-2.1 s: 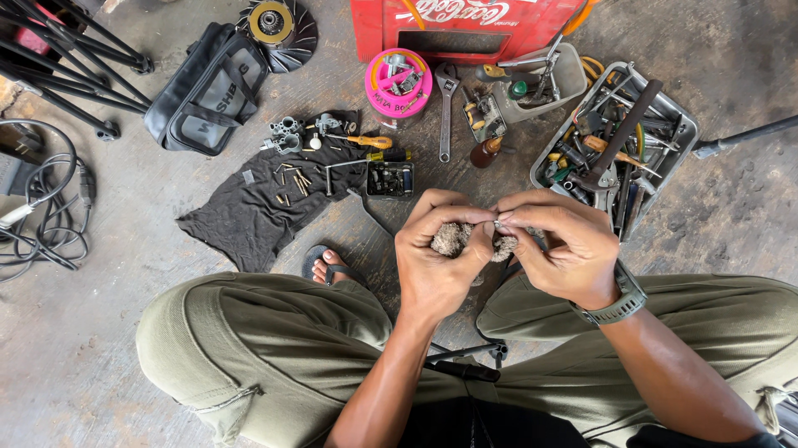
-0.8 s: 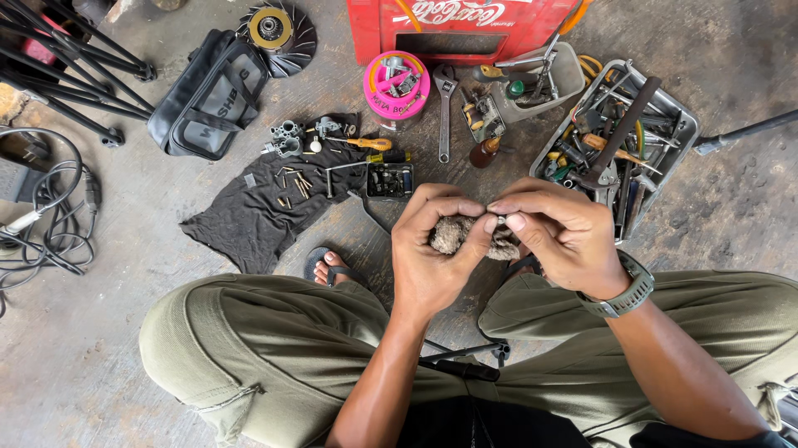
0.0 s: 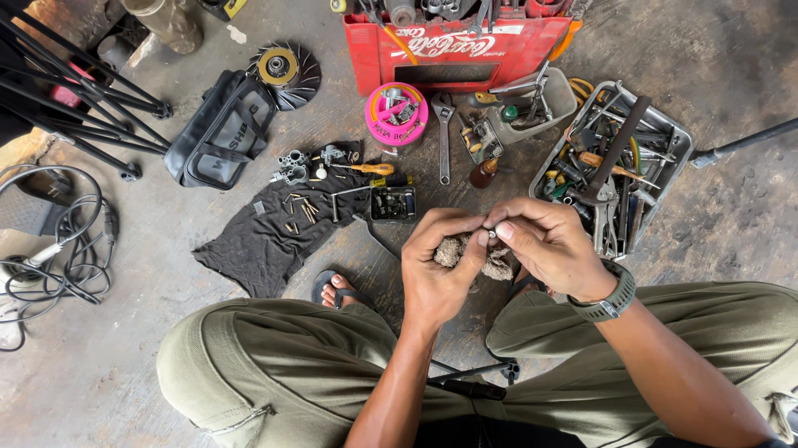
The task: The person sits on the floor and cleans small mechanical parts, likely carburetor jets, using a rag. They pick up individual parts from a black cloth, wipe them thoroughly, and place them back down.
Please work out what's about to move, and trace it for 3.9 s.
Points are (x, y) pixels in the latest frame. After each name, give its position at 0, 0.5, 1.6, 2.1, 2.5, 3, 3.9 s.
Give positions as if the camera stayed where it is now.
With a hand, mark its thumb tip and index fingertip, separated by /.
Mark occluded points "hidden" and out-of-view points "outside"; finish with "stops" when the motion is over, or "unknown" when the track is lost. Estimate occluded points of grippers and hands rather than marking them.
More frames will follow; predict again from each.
beige cleaning rag: (466, 254) (467, 254) (371, 214) (328, 188) (277, 142) (238, 120) (195, 128)
tiny brass jet: (491, 234) (491, 237) (505, 209) (499, 243) (496, 228) (357, 188) (318, 232)
left hand: (484, 233)/(483, 219) (492, 240)/(488, 228) (363, 203)/(359, 182) (294, 152)/(312, 160) (303, 120)/(285, 94) (226, 144)/(223, 83) (222, 142)/(186, 117)
right hand: (503, 229)/(492, 225) (496, 226)/(484, 231) (508, 216)/(498, 191) (490, 245)/(503, 236) (490, 233)/(498, 219) (357, 191)/(359, 187) (322, 234)/(323, 233)

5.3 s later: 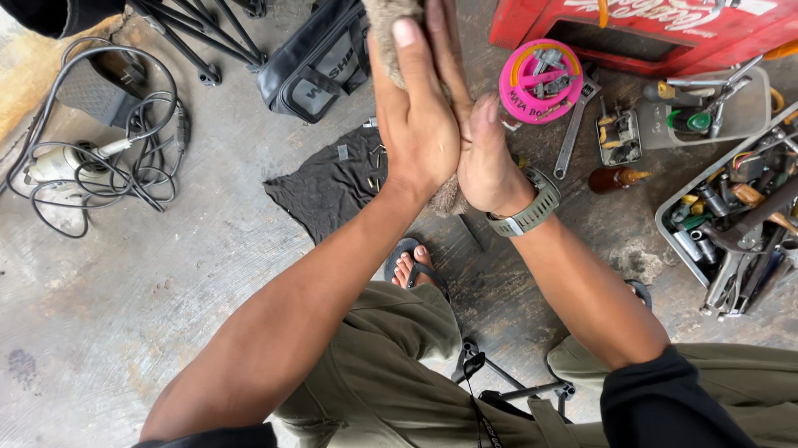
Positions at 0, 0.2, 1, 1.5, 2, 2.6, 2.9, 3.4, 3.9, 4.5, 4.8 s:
beige cleaning rag: (397, 37) (375, 34) (487, 52) (518, 54) (462, 43) (298, 65) (299, 52) (339, 75) (558, 184) (558, 210) (629, 243)
long brass jet tube: (393, 167) (393, 167) (393, 167) (393, 167) (393, 167) (393, 167) (398, 161) (411, 147) (622, 180) (732, 232) (697, 273)
left hand: (386, 17)/outside (373, 23)/outside outside/(463, 11) (549, 71)/(528, 41) (502, 35)/(480, 32) (310, 76)/(302, 91) (320, 71)/(307, 81) (329, 61)/(351, 57) (541, 140)/(514, 118) (541, 179)/(553, 139) (651, 245)/(654, 191)
right hand: (491, 96)/(417, 47) (480, 93)/(420, 86) (548, 114)/(540, 70) (552, 108)/(544, 82) (558, 113)/(541, 98) (411, 162)/(404, 158) (396, 171)/(391, 159) (428, 144)/(428, 135) (622, 199)/(647, 179) (731, 260)/(774, 257) (688, 286)/(719, 286)

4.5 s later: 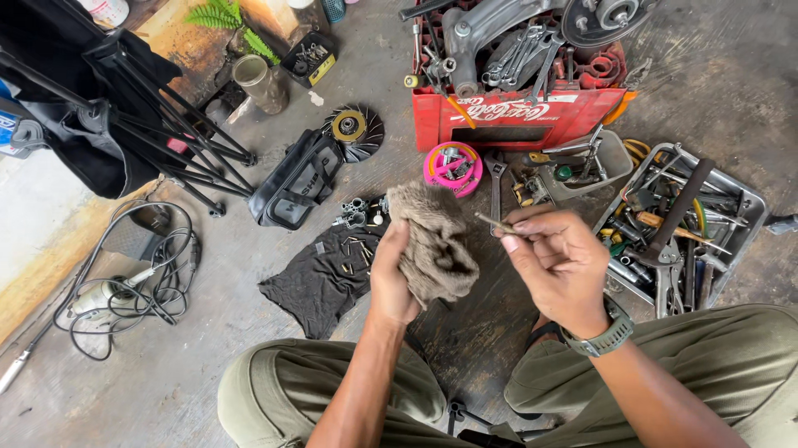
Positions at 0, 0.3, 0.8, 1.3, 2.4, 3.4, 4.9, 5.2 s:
beige cleaning rag: (433, 243) (451, 245) (437, 262) (456, 268) (457, 283) (456, 273) (445, 274) (446, 275)
long brass jet tube: (495, 224) (479, 249) (468, 247) (480, 267) (479, 257) (485, 255) (496, 266) (499, 265)
left hand: (406, 222)/(421, 200) (460, 242)/(455, 212) (399, 232)/(436, 251) (472, 270)/(471, 264) (453, 246)/(459, 261) (452, 263)/(457, 239) (421, 251)/(442, 250) (427, 256)/(441, 249)
right hand: (506, 241)/(521, 232) (480, 259)/(489, 253) (484, 256)/(489, 254) (498, 263)/(481, 264) (484, 258)/(483, 251) (501, 252)/(502, 245) (516, 263)/(495, 259) (521, 260)/(499, 262)

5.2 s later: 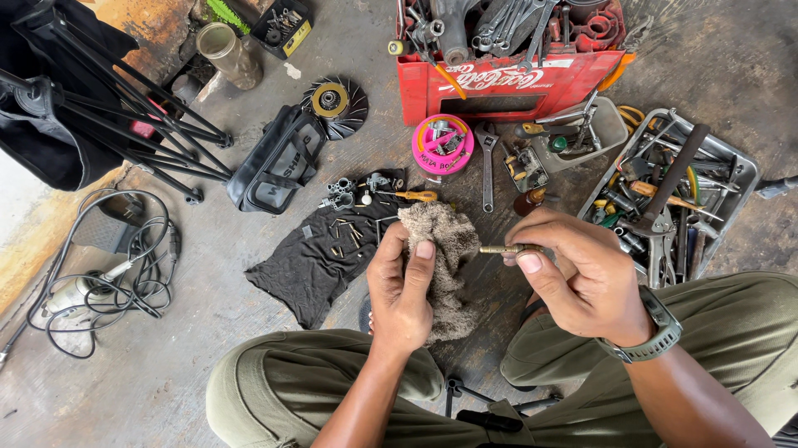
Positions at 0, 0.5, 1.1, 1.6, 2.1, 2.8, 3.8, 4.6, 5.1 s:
beige cleaning rag: (444, 261) (450, 265) (465, 262) (452, 264) (437, 270) (451, 266) (469, 250) (450, 270) (439, 244)
long brass jet tube: (503, 250) (494, 248) (483, 263) (485, 247) (498, 240) (473, 255) hidden (478, 249) (457, 247)
left hand: (423, 242)/(437, 234) (442, 253)/(456, 233) (467, 257)/(470, 262) (445, 242)/(452, 245) (404, 239)/(435, 211) (458, 243)/(447, 221) (466, 241)/(476, 253) (438, 232)/(459, 242) (425, 224)/(437, 224)
right hand: (527, 244)/(503, 248) (519, 242)/(499, 255) (489, 265)/(487, 275) (493, 247)/(478, 236) (504, 250)/(485, 238) (480, 281)/(465, 223) (461, 257)/(463, 220) (476, 273)/(476, 222) (459, 255)/(458, 245)

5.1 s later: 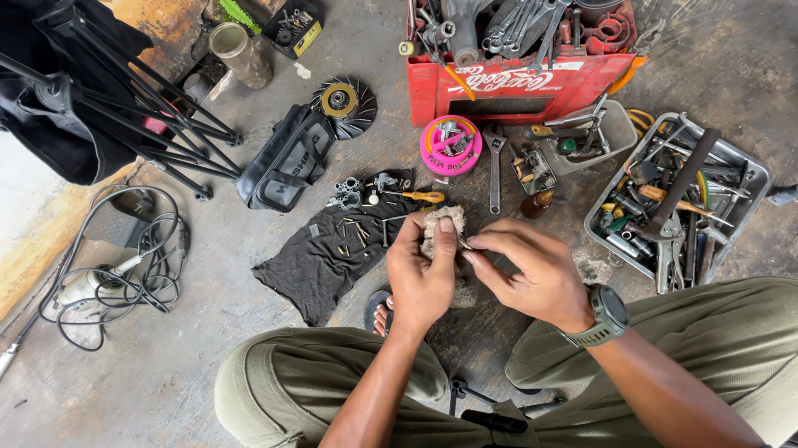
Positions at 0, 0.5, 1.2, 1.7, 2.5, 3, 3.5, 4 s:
long brass jet tube: (465, 245) (480, 237) (480, 235) (465, 239) (470, 237) (468, 237) (466, 237) (474, 236)
left hand: (433, 223)/(444, 223) (448, 224)/(459, 231) (456, 225)/(458, 231) (438, 219)/(448, 233) (446, 223)/(452, 231) (450, 227)/(456, 224) (437, 224)/(450, 230) (452, 224)/(464, 227)
right hand: (467, 253)/(466, 243) (494, 235)/(481, 232) (492, 237)/(474, 237) (475, 243)/(459, 239) (479, 238)/(460, 239) (486, 229)/(472, 235) (481, 234)/(469, 244) (489, 230)/(477, 249)

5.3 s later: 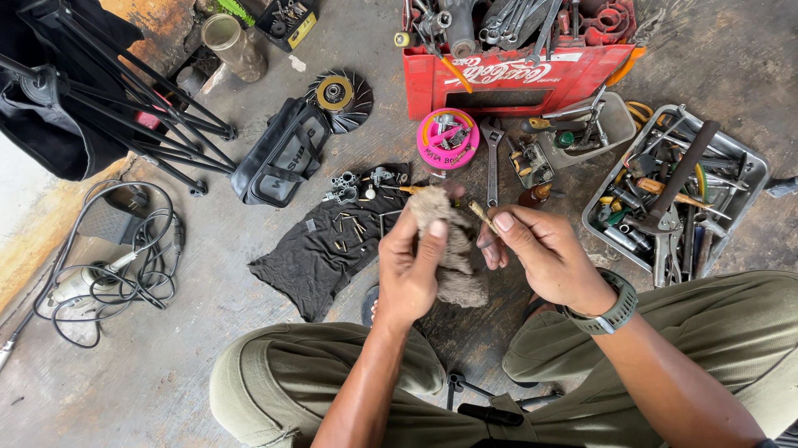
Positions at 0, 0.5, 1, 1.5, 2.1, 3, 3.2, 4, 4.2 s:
beige cleaning rag: (446, 246) (432, 231) (411, 223) (358, 214) (409, 260) (428, 275) (432, 274) (440, 270) (438, 276)
long brass jet tube: (484, 217) (495, 211) (494, 208) (511, 211) (541, 244) (490, 246) (500, 235) stops
left hand: (435, 223)/(451, 192) (391, 204)/(412, 185) (416, 205)/(418, 189) (340, 194)/(326, 175) (431, 252)/(400, 205) (491, 291)/(437, 211) (487, 277)/(436, 202) (484, 246)/(477, 221) (490, 253)/(486, 224)
right hand: (503, 217)/(480, 244) (505, 215)/(481, 229) (501, 215)/(479, 219) (515, 222)/(492, 218) (551, 258)/(520, 265) (506, 259)/(488, 197) (511, 237)/(491, 204) (492, 240)/(475, 216) (500, 241)/(483, 219)

